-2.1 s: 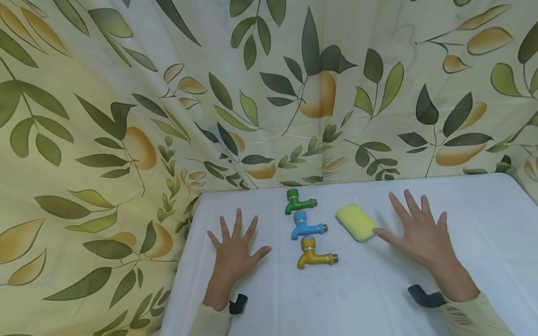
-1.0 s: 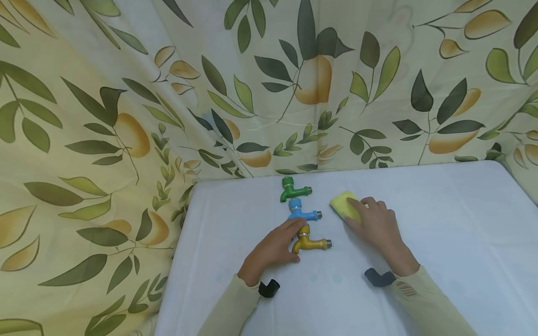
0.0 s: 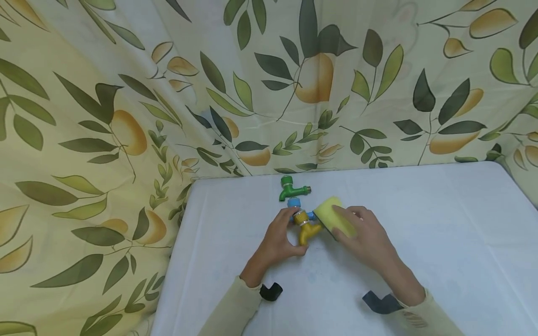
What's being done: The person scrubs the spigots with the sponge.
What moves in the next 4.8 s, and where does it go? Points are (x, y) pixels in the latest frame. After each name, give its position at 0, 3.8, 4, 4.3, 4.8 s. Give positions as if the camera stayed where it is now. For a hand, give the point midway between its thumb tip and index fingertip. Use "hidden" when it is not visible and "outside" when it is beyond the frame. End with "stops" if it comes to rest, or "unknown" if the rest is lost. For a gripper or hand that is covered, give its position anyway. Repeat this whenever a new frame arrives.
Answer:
yellow sponge: (335, 217) (335, 224) (329, 230) (334, 223) (329, 227)
yellow spigot: (307, 228) (314, 235) (314, 242) (314, 235) (312, 242)
left hand: (313, 227) (326, 230) stops

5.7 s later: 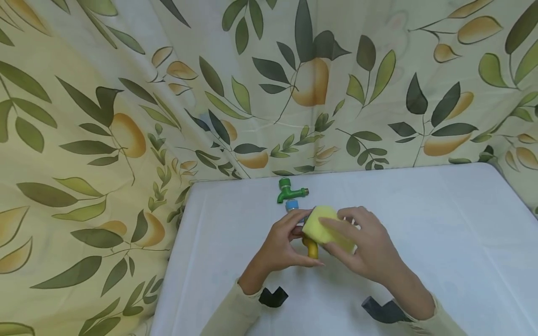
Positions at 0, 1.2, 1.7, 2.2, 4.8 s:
yellow sponge: (327, 229) (327, 229) (328, 232) (327, 228) (331, 217)
yellow spigot: (310, 244) (302, 237) (302, 233) (298, 237) (311, 234)
left hand: (329, 237) (324, 236) (322, 230) (322, 223) (313, 226)

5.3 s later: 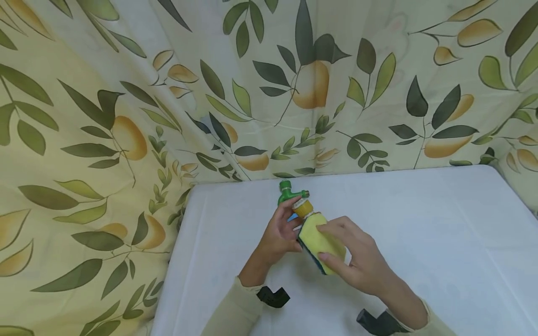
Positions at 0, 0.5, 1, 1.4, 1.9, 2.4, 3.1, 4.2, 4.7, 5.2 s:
yellow sponge: (321, 243) (323, 241) (328, 229) (338, 217) (338, 220) (332, 224) (323, 237) hidden (335, 232) (345, 224)
yellow spigot: (306, 213) (306, 213) (313, 248) (317, 237) (311, 223) (306, 212) (307, 207) (306, 213) (313, 233) (317, 234)
left hand: (311, 219) (314, 223) (321, 233) (321, 234) (308, 214) (305, 213) (306, 215) (304, 214) (319, 223) (326, 233)
right hand: (329, 239) (329, 240) (337, 229) (339, 228) (343, 222) (341, 223) (334, 228) unknown

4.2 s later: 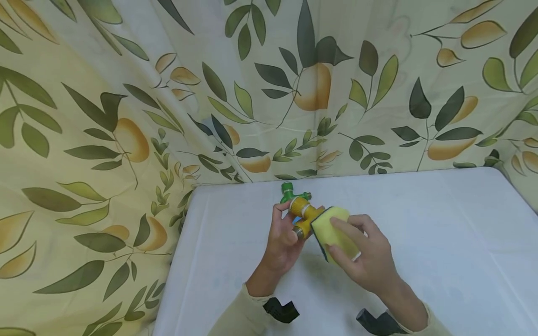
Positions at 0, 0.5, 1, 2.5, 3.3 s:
yellow sponge: hidden (337, 235) (348, 227) (331, 230) (331, 232)
yellow spigot: (308, 216) (315, 236) (319, 237) (314, 243) (309, 232)
left hand: (306, 216) (321, 225) (328, 236) (331, 236) (323, 228)

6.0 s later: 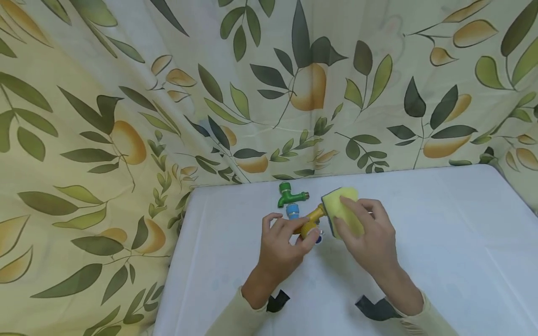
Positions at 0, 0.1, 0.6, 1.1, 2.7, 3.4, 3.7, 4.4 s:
yellow sponge: hidden (333, 217) (333, 208) (335, 209) hidden (353, 219) stops
yellow spigot: (308, 225) (308, 226) (310, 228) (310, 228) (301, 228) (302, 243) stops
left hand: (320, 228) (322, 232) (330, 239) (323, 232) (308, 215) (310, 231) stops

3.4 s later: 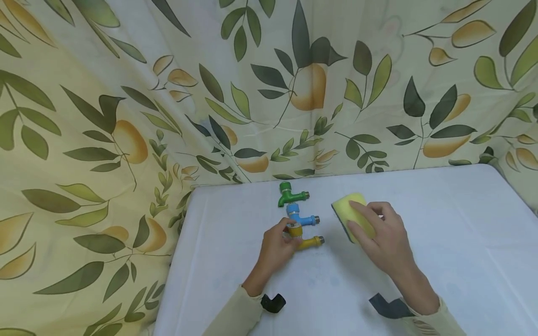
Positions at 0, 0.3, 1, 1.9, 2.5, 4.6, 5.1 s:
yellow sponge: (353, 217) (353, 218) (353, 219) (356, 221) (353, 222) (338, 219) hidden
blue spigot: (299, 218) (299, 218) (299, 218) (299, 218) (296, 218) (321, 231) hidden
left hand: (310, 230) (312, 232) (311, 230) (303, 213) (298, 216) (327, 231) (322, 228)
right hand: (360, 214) (359, 214) (359, 216) (361, 218) (358, 219) (338, 227) unknown

